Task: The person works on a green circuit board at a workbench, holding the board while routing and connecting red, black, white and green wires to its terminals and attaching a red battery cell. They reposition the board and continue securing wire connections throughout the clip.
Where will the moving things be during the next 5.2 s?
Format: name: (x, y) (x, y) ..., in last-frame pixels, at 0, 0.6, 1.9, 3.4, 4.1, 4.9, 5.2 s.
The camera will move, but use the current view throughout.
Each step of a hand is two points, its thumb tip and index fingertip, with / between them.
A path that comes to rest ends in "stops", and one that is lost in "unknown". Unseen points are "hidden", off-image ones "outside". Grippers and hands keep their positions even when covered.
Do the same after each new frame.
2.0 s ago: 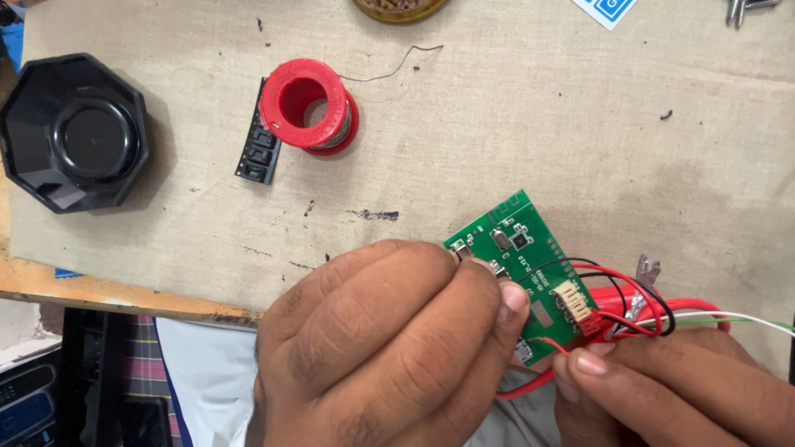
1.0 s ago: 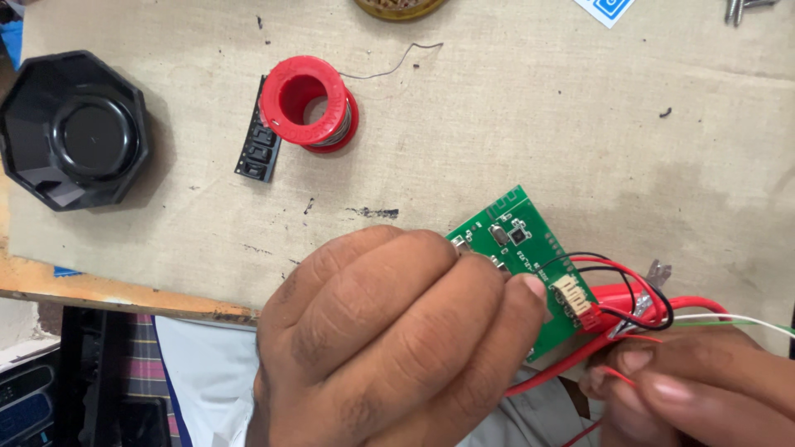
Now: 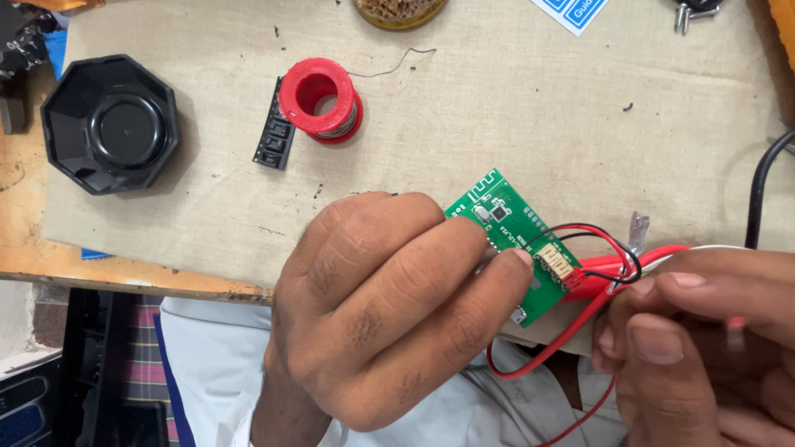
green circuit board: (503, 248) (506, 249) (503, 254) (492, 258) stops
red cable with stripped coloured wires: (620, 278) (595, 296) stops
left hand: (537, 263)/(529, 261) (539, 274)/(537, 265) (524, 281)/(523, 263) (513, 267)/(542, 264) (503, 282)/(524, 281) (503, 279)/(523, 278) (510, 289)/(521, 282)
right hand: (651, 320)/(682, 285) (636, 289)/(704, 240) (582, 310)/(628, 306) (563, 345)/(607, 347) (538, 328)/(562, 333) (531, 326)/(557, 334) (543, 340)/(567, 345)

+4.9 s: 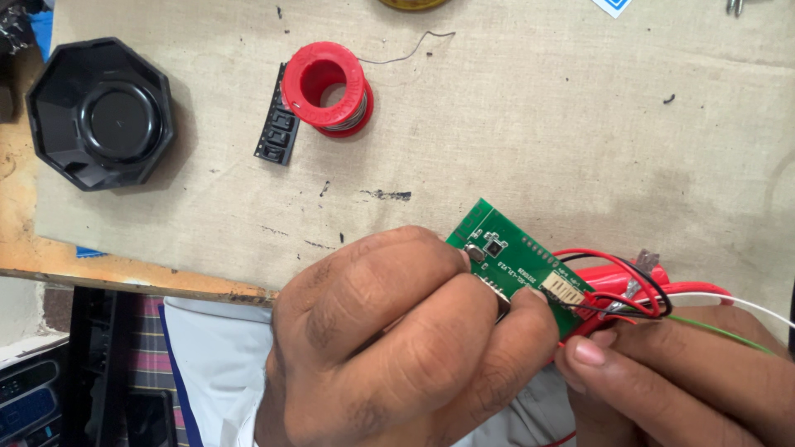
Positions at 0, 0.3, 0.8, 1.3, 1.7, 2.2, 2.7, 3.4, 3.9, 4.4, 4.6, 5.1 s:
green circuit board: (515, 273) (516, 273) (515, 275) (529, 278) (530, 277) (532, 275) (533, 275) (523, 286) (508, 282) (501, 280) stops
left hand: (529, 293)/(557, 297) (537, 304)/(554, 301) (527, 307)/(549, 308) (548, 297)/(533, 328) (556, 284)/(541, 328) (538, 297)/(542, 322) (549, 299)/(552, 306) (519, 309)/(555, 323) (524, 313)/(523, 326) (532, 299)/(520, 323) (539, 298)/(512, 329) (546, 295)/(513, 324)
right hand: (552, 337)/(585, 351) (564, 350)/(594, 361) (614, 339)/(686, 326) (602, 318)/(660, 329) (590, 322)/(651, 327) (590, 333)/(649, 339) (585, 331)/(645, 335) (589, 326)/(643, 317) (659, 366)/(645, 344) (588, 327)/(624, 336) (579, 326)/(613, 343) (576, 324)/(610, 345)

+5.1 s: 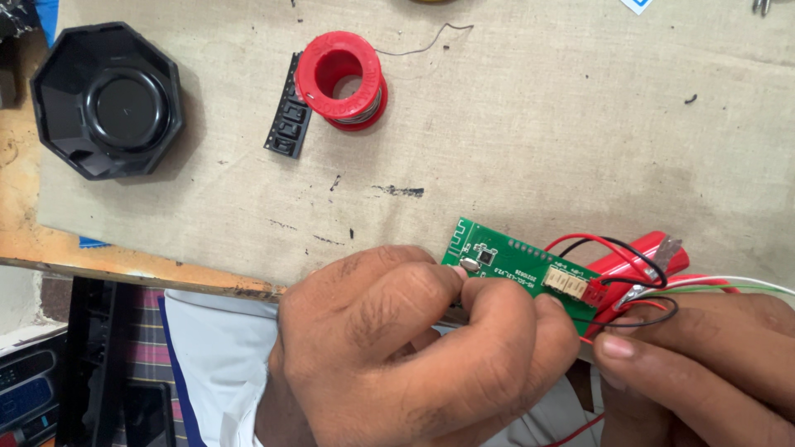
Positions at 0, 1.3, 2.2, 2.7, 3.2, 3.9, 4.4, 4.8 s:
green circuit board: (519, 282) (521, 281) (559, 289) (555, 275) stops
red cable with stripped coloured wires: (631, 294) (637, 297) (653, 292) (646, 296) stops
left hand: (565, 297)/(533, 326) (565, 291)/(582, 300) (555, 330)/(544, 325) (531, 348)/(495, 360) (558, 330)/(518, 345) (554, 318)/(538, 326) (560, 317)/(543, 329) (562, 307)/(548, 321)
right hand: (587, 326)/(623, 348) (652, 341)/(710, 314) (631, 313)/(667, 322) (709, 363)/(686, 334) (624, 331)/(666, 341) (609, 322)/(657, 343) (597, 320)/(653, 338) (595, 317)/(651, 338)

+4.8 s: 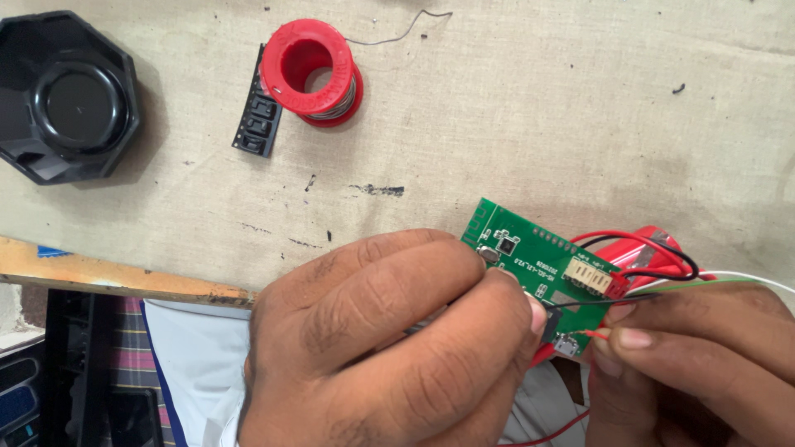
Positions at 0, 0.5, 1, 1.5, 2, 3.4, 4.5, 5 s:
left hand: (548, 313)/(533, 329) (551, 315)/(534, 338) (548, 321)/(526, 339) (549, 318)/(525, 342) (546, 315)/(524, 332) (542, 318)/(529, 332) (563, 308)/(539, 339) (554, 314)/(515, 351)
right hand: (584, 316)/(640, 338) (583, 312)/(641, 335) (589, 314)/(647, 336) (590, 313)/(646, 335) (589, 317)/(646, 341) (588, 321)/(638, 340) (672, 344)/(700, 338) (644, 335)/(705, 288)

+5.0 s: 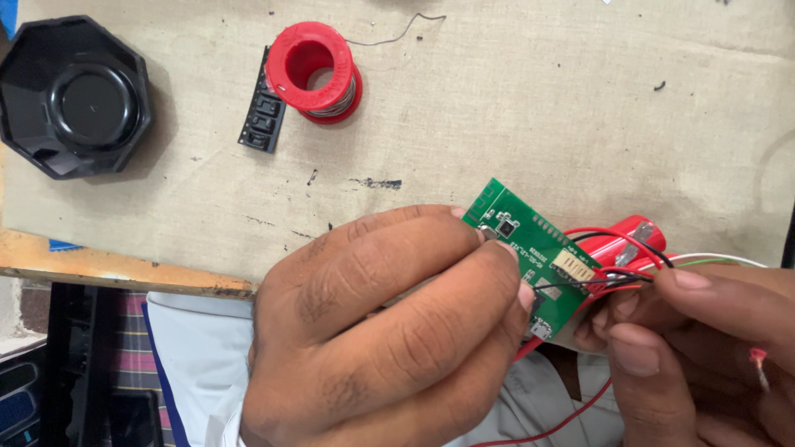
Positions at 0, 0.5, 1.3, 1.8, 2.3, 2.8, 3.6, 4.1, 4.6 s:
left hand: (543, 292)/(507, 324) (551, 292)/(516, 318) (546, 293)/(512, 314) (552, 294)/(518, 314) (550, 289)/(515, 310) (548, 287)/(513, 308) (554, 291)/(519, 311) (557, 288)/(524, 303) (551, 281)/(524, 290)
right hand: (632, 319)/(689, 273) (630, 324)/(686, 275) (638, 324)/(675, 280) (636, 320)/(668, 284) (634, 317)/(674, 278) (639, 318)/(673, 272) (696, 328)/(687, 247) (665, 342)/(685, 280) (667, 334)/(677, 270)

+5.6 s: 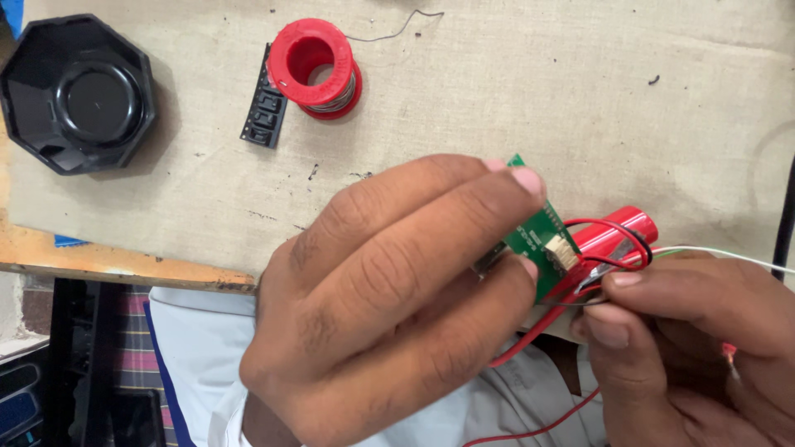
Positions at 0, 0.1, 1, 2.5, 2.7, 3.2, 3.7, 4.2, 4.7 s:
green circuit board: (522, 232) (517, 227) (440, 182) stops
red battery cell: (594, 252) (594, 252) (592, 232) (521, 250) stops
red cable with stripped coloured wires: (589, 279) (591, 281) (647, 227) (632, 275) (616, 292) (439, 320) (489, 299) (428, 388) (452, 421)
left hand: (548, 261)/(525, 258) (539, 265)/(518, 243) (409, 256)/(421, 206) (302, 229)/(303, 178) (429, 340)/(397, 295) (366, 304)/(378, 282) (322, 266)/(311, 222) (321, 297)/(307, 252) (347, 385)/(374, 363)
right hand: (608, 297)/(640, 283) (610, 293)/(639, 295) (713, 268)/(734, 258) (653, 270)/(689, 242) (620, 297)/(645, 261) (520, 394)/(500, 344) (680, 334)/(624, 300) (552, 290)/(589, 201) (531, 276)/(561, 164)

